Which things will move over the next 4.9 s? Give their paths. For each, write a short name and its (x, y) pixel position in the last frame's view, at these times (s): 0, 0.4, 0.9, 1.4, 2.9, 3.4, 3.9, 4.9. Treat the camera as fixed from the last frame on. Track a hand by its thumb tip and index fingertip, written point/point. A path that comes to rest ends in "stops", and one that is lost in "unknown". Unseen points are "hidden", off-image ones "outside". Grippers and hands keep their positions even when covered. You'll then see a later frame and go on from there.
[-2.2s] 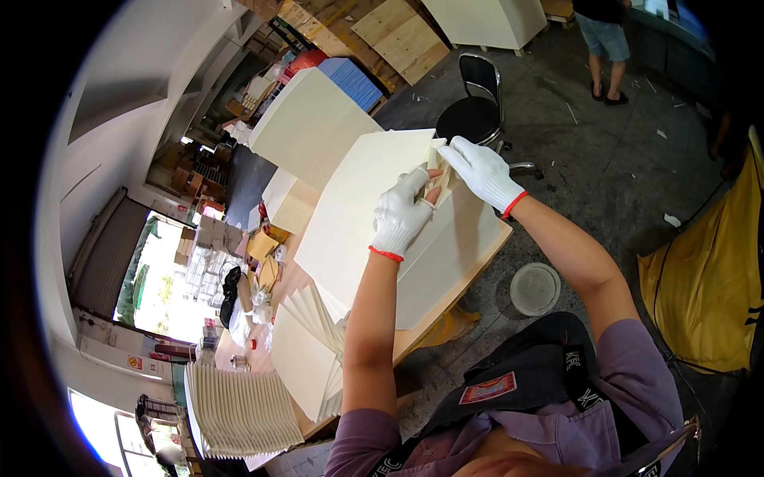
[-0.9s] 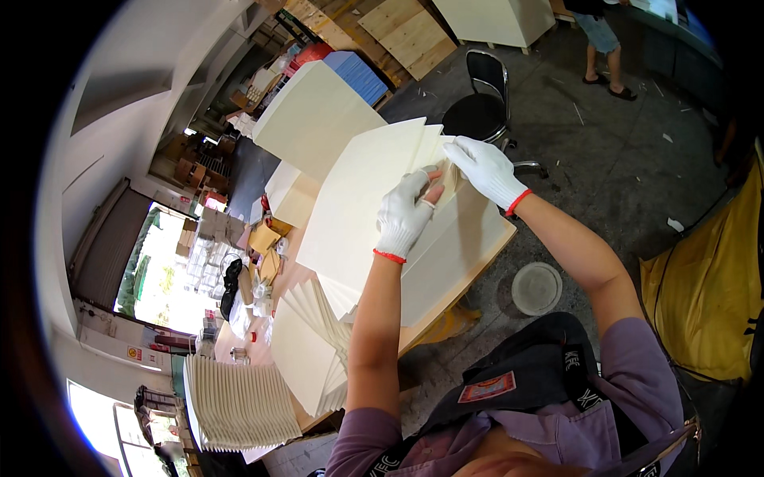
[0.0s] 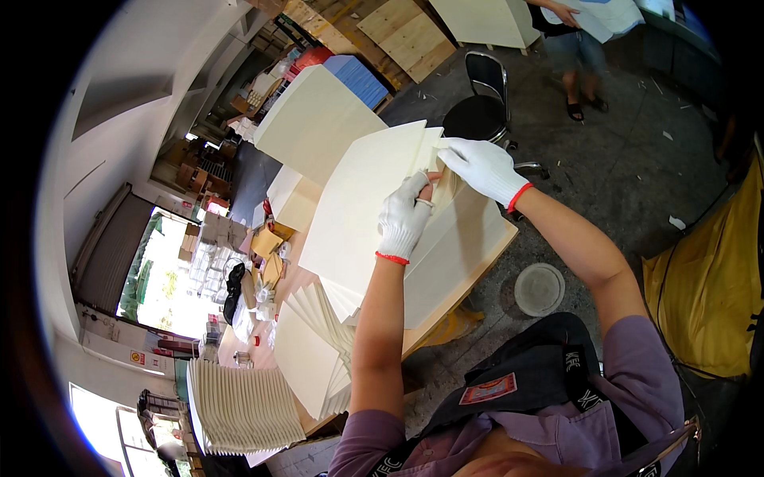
batch of cream paper sheets: (364, 205) (366, 206) (365, 205) (365, 204) (403, 279) (235, 365) (283, 362) (302, 354)
left hand: (428, 186)/(433, 174) (441, 197)/(433, 178) (434, 190)/(435, 173) (438, 193)/(438, 175) (391, 342)/(390, 328) (292, 401)/(285, 397) (319, 390)/(319, 388) (419, 190)/(420, 178)
right hand: (443, 153)/(450, 154) (448, 150)/(453, 159) (446, 149)/(458, 161) (446, 147)/(458, 162) (507, 191)/(500, 190) (303, 364)/(324, 355) (322, 354)/(342, 355) (454, 173)/(480, 166)

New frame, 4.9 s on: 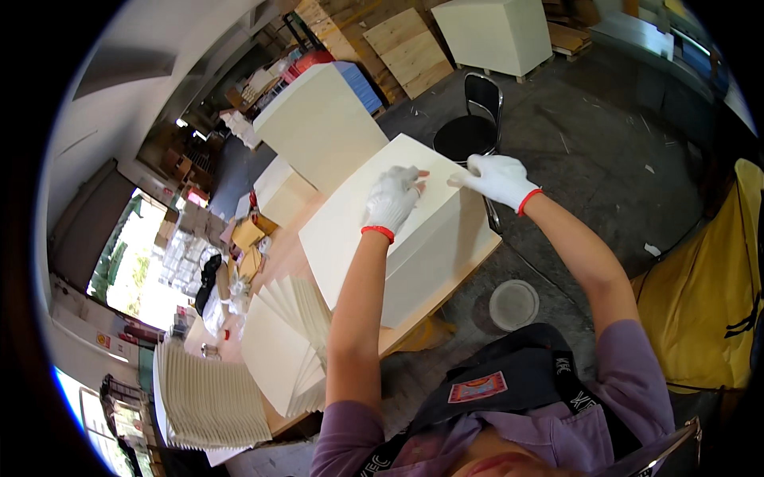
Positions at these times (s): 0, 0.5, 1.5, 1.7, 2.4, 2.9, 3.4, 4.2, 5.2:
left hand: (422, 187)/(423, 177) (432, 194)/(435, 177) (438, 197)/(435, 180) (438, 195)/(435, 178) (434, 188)/(435, 176) (441, 198)/(435, 181) (437, 197)/(443, 174) (447, 191)/(445, 174) (459, 182)/(459, 169)
right hand: (456, 176)/(479, 173) (449, 152)/(460, 168) (451, 154)/(460, 169) (453, 154)/(462, 168) (452, 154)/(462, 170) (453, 155)/(461, 170) (460, 181)/(481, 179) (479, 172)/(474, 167) (492, 157)/(486, 154)

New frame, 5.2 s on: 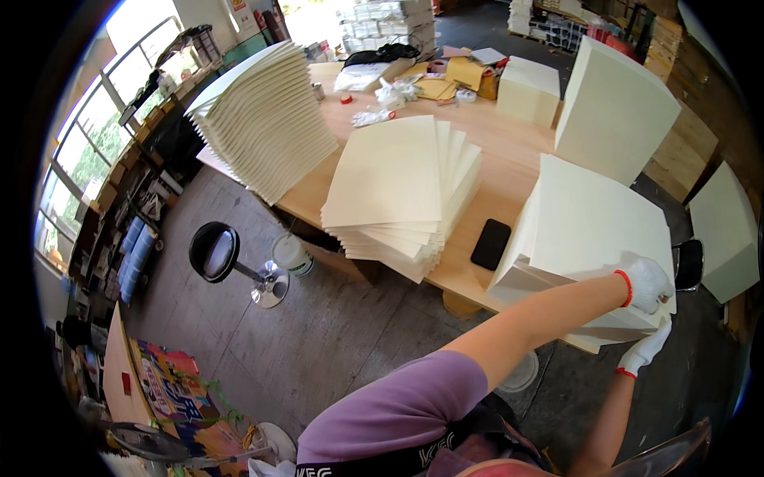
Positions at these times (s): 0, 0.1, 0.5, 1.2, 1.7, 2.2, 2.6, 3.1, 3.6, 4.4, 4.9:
batch of cream paper sheets: (597, 229) (601, 229) (615, 234) (594, 235) (617, 238) (622, 239) stops
left hand: (650, 307)/(659, 300) (654, 310)/(662, 305) (669, 317)/(678, 311) (649, 306)/(657, 296) (653, 301)/(662, 290) (648, 294)/(653, 289) (646, 307)/(655, 290) (654, 300)/(664, 288) (651, 301)/(657, 293) (656, 298)/(664, 294) (650, 304)/(661, 295)
right hand: (666, 320)/(664, 310) (669, 325)/(669, 316) (682, 329)/(680, 319) (661, 325)/(661, 316) (661, 316)/(664, 323) (680, 302)/(663, 306) (679, 305)/(667, 299) (674, 304)/(669, 299) (681, 304)/(662, 311) stops

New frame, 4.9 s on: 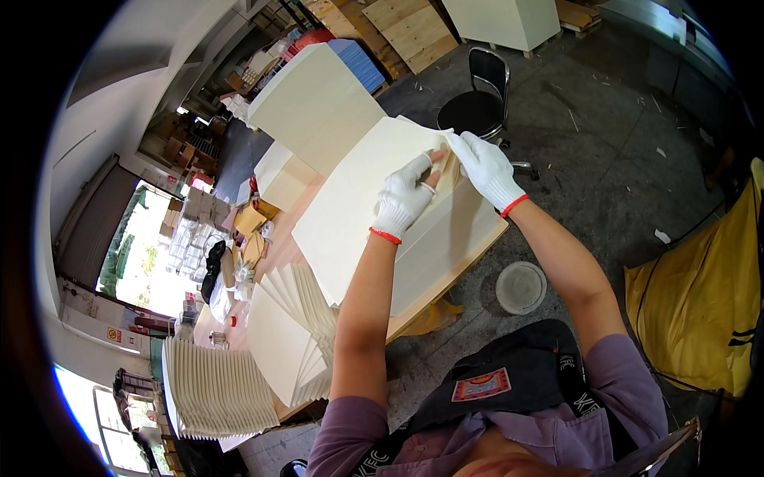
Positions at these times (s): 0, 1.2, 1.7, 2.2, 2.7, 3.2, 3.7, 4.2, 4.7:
right hand: (452, 138)/(464, 155) (454, 143)/(468, 158) (454, 139)/(462, 153) (448, 154)/(458, 149) (452, 140)/(456, 151) stops

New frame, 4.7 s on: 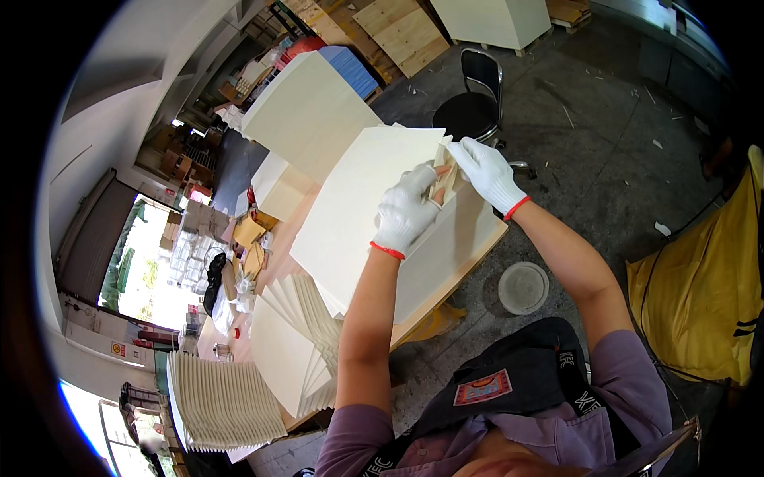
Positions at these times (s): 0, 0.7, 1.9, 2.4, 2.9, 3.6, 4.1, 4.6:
right hand: (451, 145)/(465, 163) (451, 147)/(467, 163) (462, 147)/(480, 165) (447, 151)/(453, 155) (451, 149)/(456, 157) (450, 146)/(464, 161) (465, 167)/(483, 165) (460, 155)/(471, 164)

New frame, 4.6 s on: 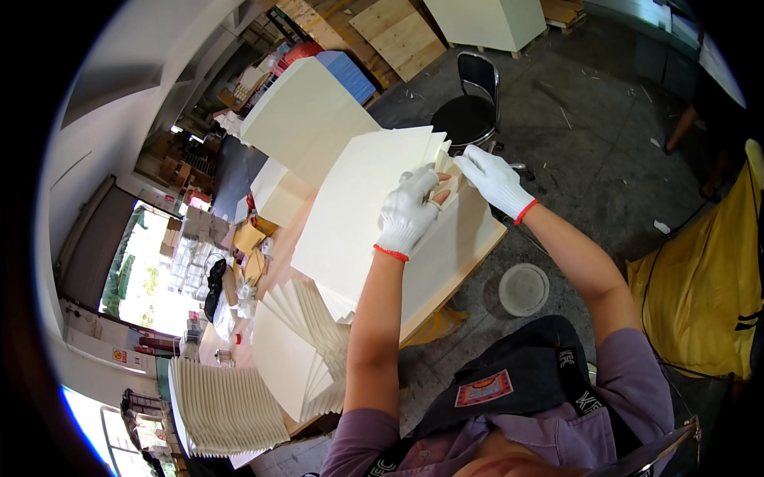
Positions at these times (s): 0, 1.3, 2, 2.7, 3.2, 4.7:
batch of cream paper sheets: (359, 212) (372, 230) (235, 342) (272, 357) (282, 349) (282, 349)
left hand: (445, 196)/(444, 176) (371, 317)/(382, 299) (281, 396)/(272, 387) (304, 395)/(303, 389) (410, 335)/(410, 318) (437, 192)/(431, 166)
right hand: (458, 159)/(469, 168) (448, 195)/(445, 194) (302, 351)/(288, 333) (313, 348)/(320, 357) (483, 211)/(489, 225) (445, 156)/(450, 158)

